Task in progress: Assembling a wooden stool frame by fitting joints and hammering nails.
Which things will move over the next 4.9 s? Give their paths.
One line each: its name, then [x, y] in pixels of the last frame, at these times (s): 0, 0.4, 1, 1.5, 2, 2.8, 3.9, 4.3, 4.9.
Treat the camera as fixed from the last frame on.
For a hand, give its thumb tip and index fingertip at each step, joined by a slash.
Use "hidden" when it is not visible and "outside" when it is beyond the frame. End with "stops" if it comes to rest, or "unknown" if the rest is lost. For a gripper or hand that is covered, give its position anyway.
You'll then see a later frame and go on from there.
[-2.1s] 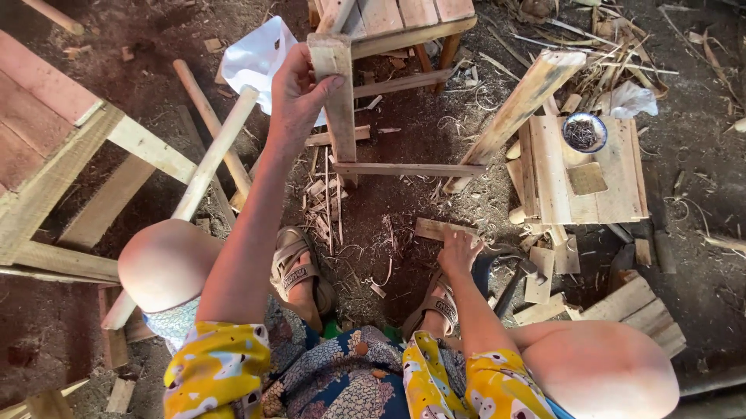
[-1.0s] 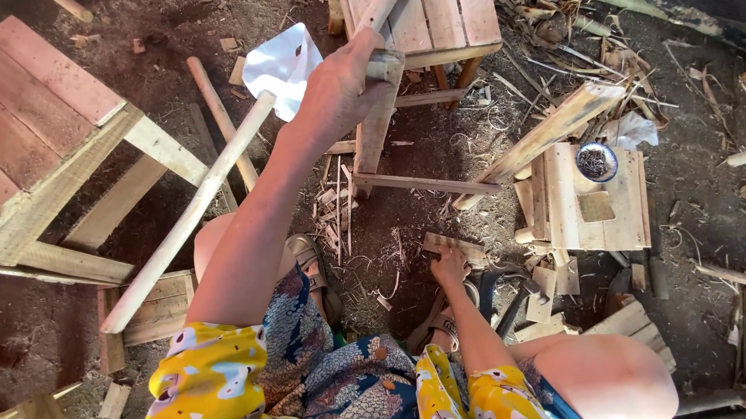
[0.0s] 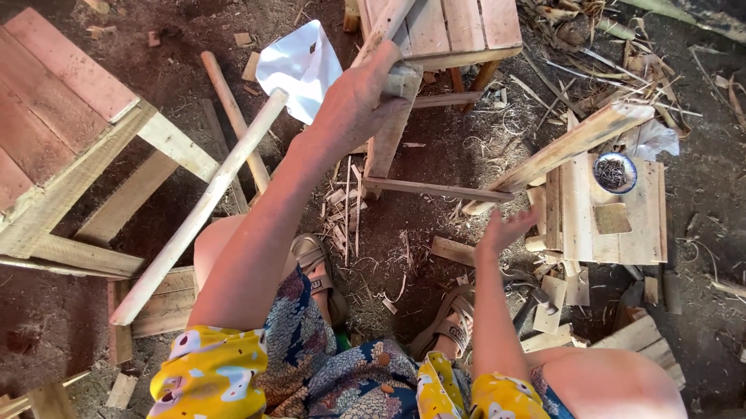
H-shaped wooden stool frame: [438, 190] [433, 194] [438, 199] [432, 209] [446, 200] [446, 201] [443, 196] [446, 191] [441, 187]
left hand: [397, 103]/[393, 76] [394, 146]/[391, 114] [375, 165]/[378, 153] [389, 124]/[378, 128] [404, 111]/[400, 117] [400, 138]/[385, 93] [402, 147]/[397, 106] [406, 142]/[399, 104] [412, 144]/[398, 127]
right hand: [491, 212]/[529, 204] [488, 197]/[519, 188] [484, 207]/[514, 194] [498, 222]/[508, 210] [517, 214]/[509, 215] [543, 210]/[542, 189] [523, 192]/[548, 173] [525, 186]/[548, 171] [526, 209]/[544, 190]

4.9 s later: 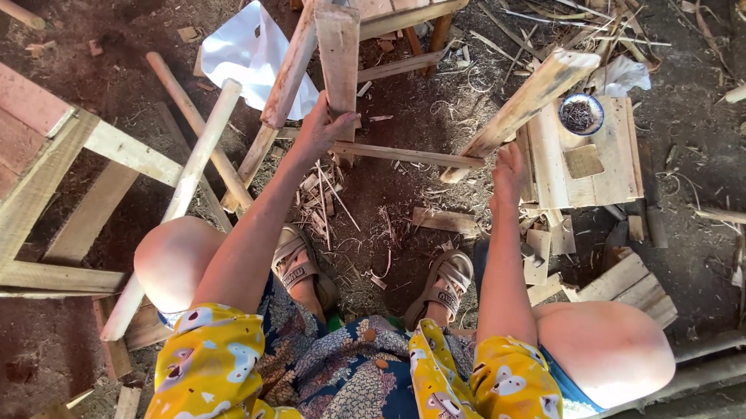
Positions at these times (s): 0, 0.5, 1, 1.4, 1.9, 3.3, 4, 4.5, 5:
H-shaped wooden stool frame: [407, 155] [406, 155] [408, 153] [411, 162] [400, 174] [402, 178] [409, 176] [415, 174] [418, 178]
left hand: [366, 113]/[350, 98] [369, 106]/[350, 83] [354, 118]/[351, 94] [347, 145]/[347, 128] [343, 136]/[343, 125] [345, 149]/[345, 134] [351, 154]/[349, 124] [363, 154]/[359, 133] [360, 126]/[358, 112]
right hand: [497, 164]/[513, 143] [482, 146]/[518, 112] [474, 139]/[507, 120] [467, 167]/[488, 154] [466, 174]/[484, 158] [473, 175]/[491, 161] [472, 164]/[508, 146] [489, 183]/[513, 161] [494, 172]/[511, 152]

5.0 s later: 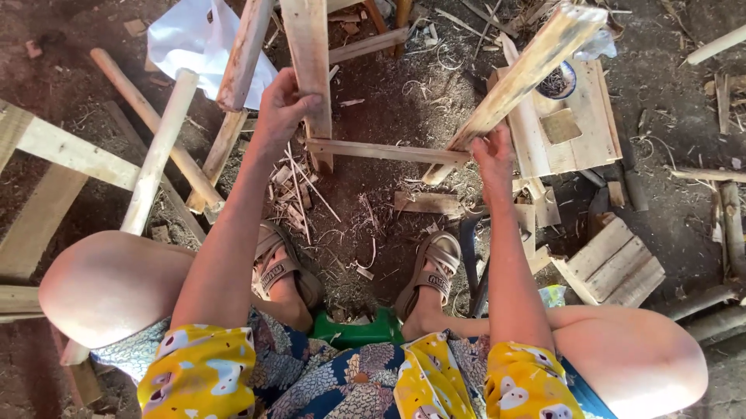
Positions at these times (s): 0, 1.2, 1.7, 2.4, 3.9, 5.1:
thin wooden strip: hidden hidden hidden hidden [217, 269] [259, 89]
left hand: [319, 98]/[316, 84] [314, 54]/[304, 32] [294, 28]/[291, 7] [67, 288]/[80, 291] [229, 306]/[226, 309] [278, 163]/[287, 160]
right hand: [469, 140]/[484, 118] [515, 243]/[518, 230] [529, 108]/[566, 78] [487, 88]/[531, 73] [500, 92]/[555, 96] [491, 85]/[545, 76]

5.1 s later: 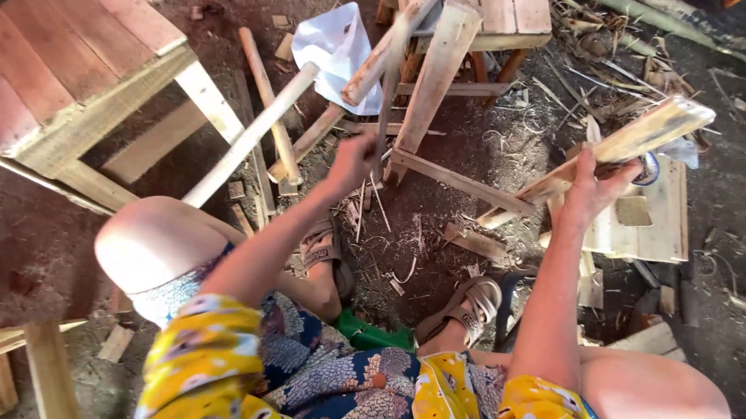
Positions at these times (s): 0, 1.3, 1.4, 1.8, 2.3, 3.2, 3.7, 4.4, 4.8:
H-shaped wooden stool frame: [462, 183] [456, 178] [456, 179] [468, 180] [460, 169] [448, 163] [450, 163] [451, 161] [446, 168]
thin wooden strip: [390, 87] [434, 197] [433, 211] [432, 219] [426, 225] [400, 166] [392, 152] stops
left hand: [371, 155]/[381, 154] [396, 182]/[384, 152] [392, 182]/[385, 161] [428, 126]/[407, 95] [426, 116]/[424, 106] [418, 113]/[420, 101] [401, 125]/[410, 104] [409, 120]/[412, 101] [408, 117]/[412, 104]
right hand: [588, 146]/[641, 152] [561, 164]/[622, 160] [554, 165]/[611, 161] [546, 188]/[577, 187] [434, 243]/[437, 233] [397, 180]/[400, 179] [400, 171]/[401, 171] stops

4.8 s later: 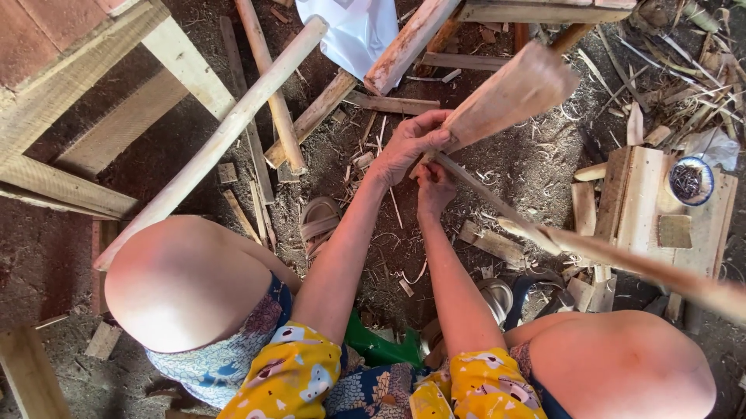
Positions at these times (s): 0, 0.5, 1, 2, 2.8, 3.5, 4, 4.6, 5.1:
H-shaped wooden stool frame: [495, 201] [501, 195] [506, 190] [484, 176] [477, 175] [495, 187] [504, 197] stops
thin wooden strip: [423, 162] [426, 161] [429, 160] [710, 65] [586, 22] [611, 23] outside [701, 343] [714, 355]
left hand: [455, 132]/[460, 112] [460, 122]/[460, 105] [464, 121]/[465, 104] [474, 105]/[475, 93] [470, 106]/[473, 94] [469, 111]/[469, 98] [462, 117]/[465, 103] stops
right hand: [423, 164]/[424, 166] [423, 162]/[425, 164] [425, 162]/[424, 164] [572, 92]/[566, 96] [523, 62]/[527, 77] [530, 59]/[531, 78] [720, 275]/[733, 275] [635, 293]/[641, 290] [632, 304]/[644, 305]

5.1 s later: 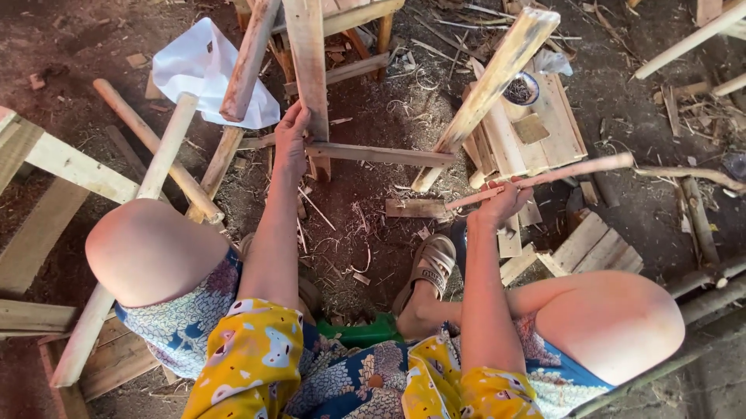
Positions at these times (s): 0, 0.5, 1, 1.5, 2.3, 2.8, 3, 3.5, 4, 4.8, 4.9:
H-shaped wooden stool frame: [379, 155] [378, 156] [379, 157] [382, 153] [383, 151] [381, 145] [383, 147] [391, 139] [375, 142] [366, 111] [365, 109]
thin wooden strip: [540, 179] [535, 166] [522, 79] [509, 92] [576, 118] [376, 251] stops
small dark pencil-like tool: hidden hidden hidden hidden hidden hidden hidden [552, 135] [381, 86] [327, 93] [334, 122]
left hand: [309, 108]/[307, 99] [310, 109]/[307, 99] [310, 109]/[308, 101] [309, 107]/[305, 97] [309, 110]/[310, 100] [311, 101]/[310, 89] [312, 106]/[311, 94] [317, 92]/[318, 85] outside outside outside
right hand: [506, 187]/[514, 183] [513, 161]/[505, 157] [508, 83]/[508, 79] [498, 80]/[495, 77] [576, 105]/[554, 104] [415, 204]/[422, 208] [519, 147]/[538, 142] [539, 144]/[552, 129] [376, 96]/[371, 89] [315, 93]/[322, 83] [325, 122]/[333, 122]

